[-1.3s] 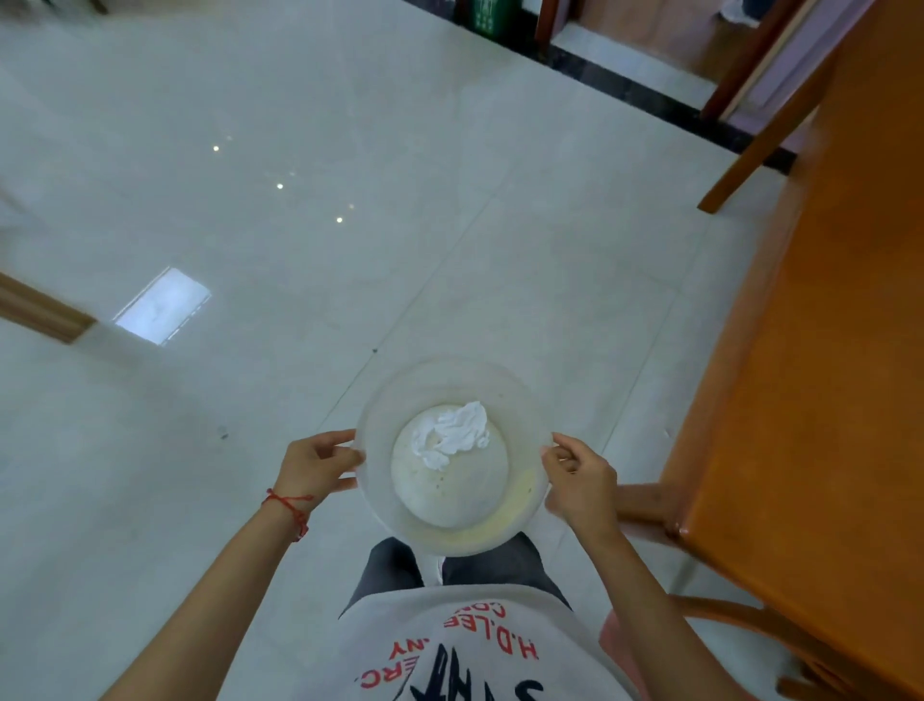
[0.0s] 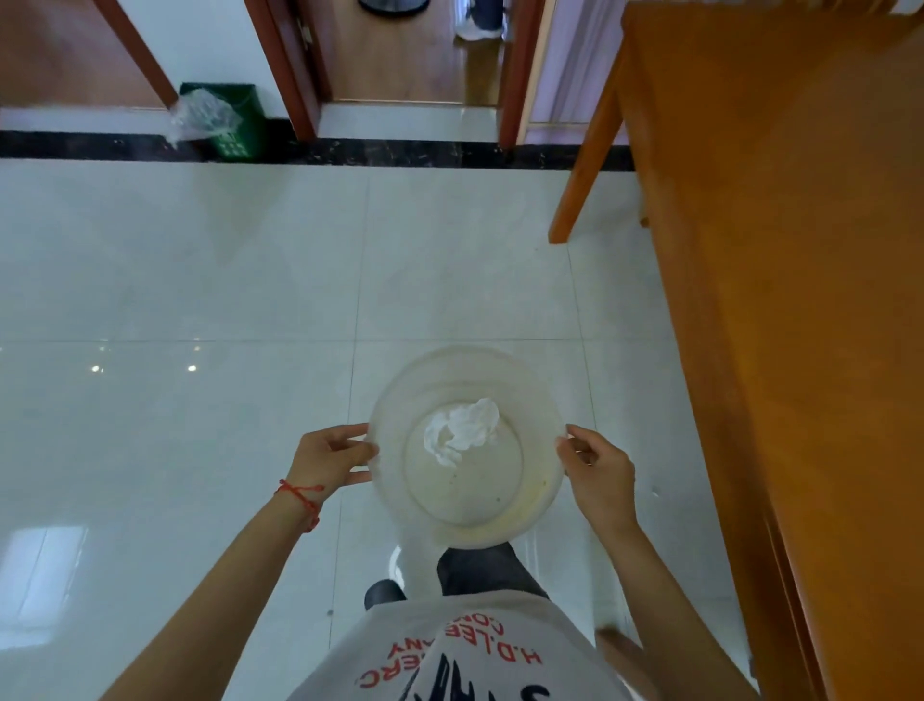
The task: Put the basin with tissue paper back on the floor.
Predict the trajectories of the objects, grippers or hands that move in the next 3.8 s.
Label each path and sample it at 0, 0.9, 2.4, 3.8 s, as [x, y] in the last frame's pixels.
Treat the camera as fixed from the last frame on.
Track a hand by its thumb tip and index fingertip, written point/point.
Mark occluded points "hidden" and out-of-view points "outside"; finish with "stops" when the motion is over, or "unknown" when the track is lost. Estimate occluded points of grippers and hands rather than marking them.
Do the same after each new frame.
translucent plastic basin with tissue paper: [466, 448] [475, 150] [517, 206] [518, 183]
left hand: [376, 450]/[375, 426] [413, 129]/[413, 128] [486, 192]/[485, 192] [492, 175]/[491, 176]
right hand: [560, 436]/[565, 420] [543, 140]/[548, 142] [549, 207]/[551, 210] [526, 190]/[533, 193]

